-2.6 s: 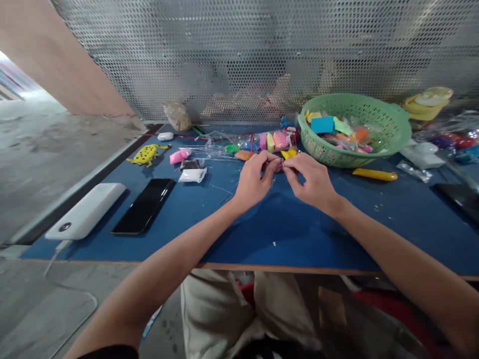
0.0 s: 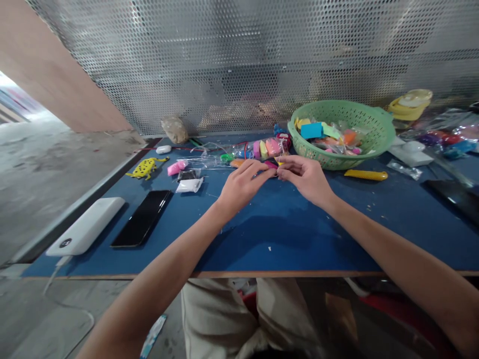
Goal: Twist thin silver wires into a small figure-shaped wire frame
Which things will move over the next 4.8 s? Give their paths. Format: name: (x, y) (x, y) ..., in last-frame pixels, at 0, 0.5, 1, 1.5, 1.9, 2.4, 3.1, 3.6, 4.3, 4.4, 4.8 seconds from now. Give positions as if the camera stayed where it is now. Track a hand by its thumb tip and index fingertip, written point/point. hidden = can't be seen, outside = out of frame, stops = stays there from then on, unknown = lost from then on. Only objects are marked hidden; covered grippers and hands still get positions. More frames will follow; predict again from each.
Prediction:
thin silver wire bundle: (277, 170) (274, 172) (276, 173) (274, 171) (274, 172) (280, 182) (275, 182) (275, 181) (273, 173) stops
left hand: (266, 178)/(277, 174) (264, 180)/(275, 176) (267, 180)/(276, 176) (267, 178)/(274, 175) (271, 177)/(273, 175) (274, 185)/(278, 186) (276, 181)/(275, 183) (274, 180)/(274, 181) (268, 173)/(269, 172) stops
right hand: (278, 173)/(276, 160) (275, 175)/(271, 173) (277, 173)/(274, 177) (275, 177)/(271, 167) (279, 171)/(273, 164) (284, 172)/(280, 175) (286, 182)/(275, 184) (285, 181)/(274, 184) (276, 182)/(271, 161) (276, 182)/(270, 163) (278, 183)/(271, 160)

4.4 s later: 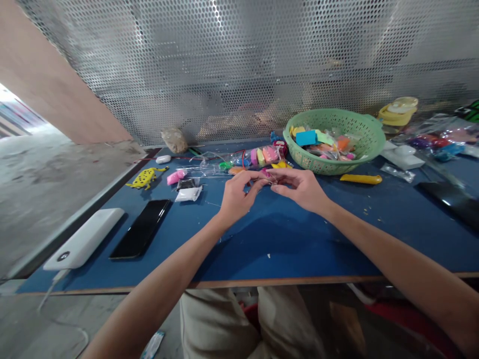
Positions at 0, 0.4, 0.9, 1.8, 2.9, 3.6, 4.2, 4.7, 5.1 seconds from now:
thin silver wire bundle: (269, 181) (270, 180) (271, 183) (270, 183) (275, 190) (267, 183) (264, 184) (271, 183) (274, 183)
left hand: (265, 181)/(266, 180) (265, 182)/(267, 180) (267, 184)/(266, 183) (265, 180)/(265, 179) (273, 189)/(277, 187) (265, 182)/(262, 186) (260, 178)/(258, 183) (270, 180)/(266, 186) (276, 182)/(272, 187)
right hand: (273, 189)/(266, 171) (274, 190)/(267, 168) (276, 190)/(268, 179) (277, 186)/(272, 180) (282, 176)/(283, 179) (279, 176)/(279, 178) (281, 174)/(281, 175) (273, 182)/(276, 164) (278, 176)/(275, 172)

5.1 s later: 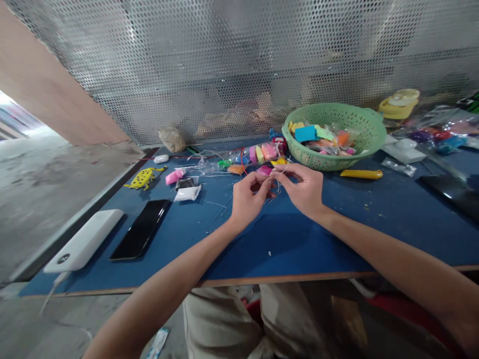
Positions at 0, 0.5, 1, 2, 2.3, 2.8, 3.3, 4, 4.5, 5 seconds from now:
thin silver wire bundle: (273, 181) (273, 180) (273, 180) (269, 190) (271, 191) (276, 200) (275, 196) (271, 196) (274, 196) (271, 202)
left hand: (275, 180)/(272, 184) (273, 181)/(270, 185) (274, 180)/(269, 184) (265, 192)/(269, 189) (262, 191)/(270, 189) (263, 201)/(274, 200) (263, 200)/(272, 196) (265, 197)/(266, 195) (265, 192)/(271, 190) (267, 201)/(264, 203)
right hand: (277, 174)/(274, 169) (276, 169)/(272, 171) (277, 171)/(271, 174) (271, 194)/(272, 198) (272, 200)/(273, 203) (276, 204)/(282, 213) (276, 200)/(279, 205) (273, 201)/(274, 201) (275, 202)/(281, 211) (274, 202)/(279, 202)

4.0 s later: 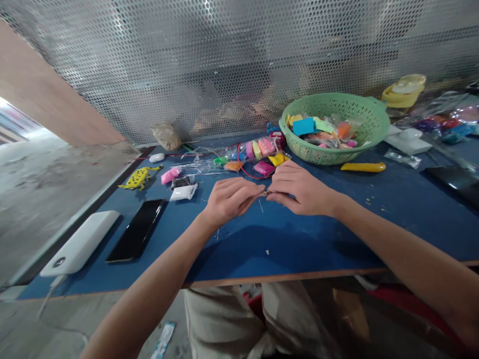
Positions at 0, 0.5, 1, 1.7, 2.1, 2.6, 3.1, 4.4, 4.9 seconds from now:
thin silver wire bundle: (266, 193) (270, 194) (267, 199) (268, 188) (268, 183) (266, 183) (264, 188) stops
left hand: (260, 195)/(261, 193) (260, 190)/(267, 188) (263, 199)/(260, 201) (264, 198)/(263, 202) (266, 194)/(265, 200) (265, 189)/(262, 196) (260, 178)/(259, 186) (260, 192)/(264, 186) (259, 189)/(264, 185)
right hand: (268, 199)/(270, 199) (270, 200)/(278, 209) (271, 199)/(276, 199) (272, 187)/(277, 191) (273, 181)/(274, 186) (278, 181)/(269, 186) (270, 193)/(269, 201) (268, 191)/(271, 202) (266, 189)/(267, 200)

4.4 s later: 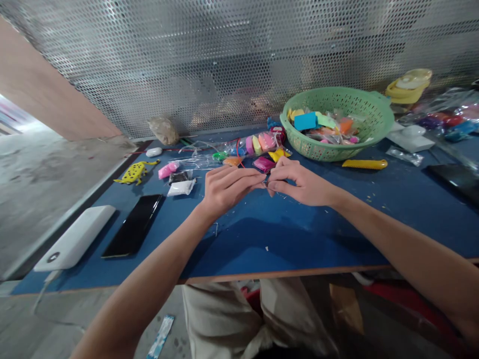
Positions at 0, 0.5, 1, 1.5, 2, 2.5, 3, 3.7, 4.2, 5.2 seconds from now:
thin silver wire bundle: (267, 183) (265, 182) (266, 177) (265, 176) (278, 176) (266, 181) (268, 180) (270, 183) (269, 182) (268, 173)
left hand: (260, 188)/(265, 181) (259, 185)/(265, 181) (260, 179)/(263, 177) (263, 180)/(265, 177) (265, 183)/(266, 179) (263, 173)/(257, 171) (254, 165)/(258, 158) (261, 176)/(260, 171) (263, 173)/(261, 168) (265, 172)/(268, 174)
right hand: (268, 187)/(272, 198) (267, 184)/(267, 196) (269, 180)/(267, 184) (271, 176)/(269, 182) (276, 164)/(276, 178) (264, 177)/(262, 186) (267, 176)/(263, 184) (267, 179)/(266, 189) (268, 176)/(268, 184) (267, 178)/(271, 180)

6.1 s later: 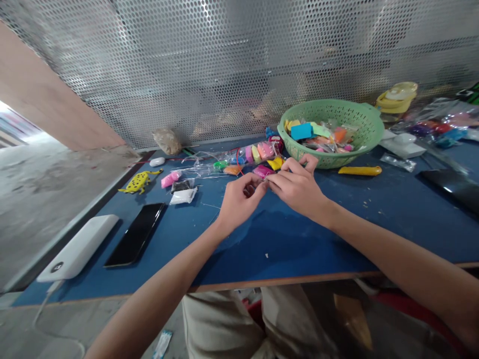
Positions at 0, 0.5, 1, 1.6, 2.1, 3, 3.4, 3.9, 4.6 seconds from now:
left hand: (267, 184)/(263, 191) (268, 186)/(261, 194) (268, 182)/(263, 196) (269, 191)/(261, 201) (261, 193)/(269, 180) (259, 187)/(270, 177) (261, 187)/(263, 183) (260, 187)/(266, 184) (260, 187)/(262, 187)
right hand: (272, 180)/(268, 185) (274, 175)/(268, 178) (272, 177)/(270, 181) (276, 173)/(276, 178) (267, 187)/(267, 192) (269, 183)/(270, 188) (268, 186)/(272, 190) (271, 184)/(272, 189) (272, 182)/(272, 186)

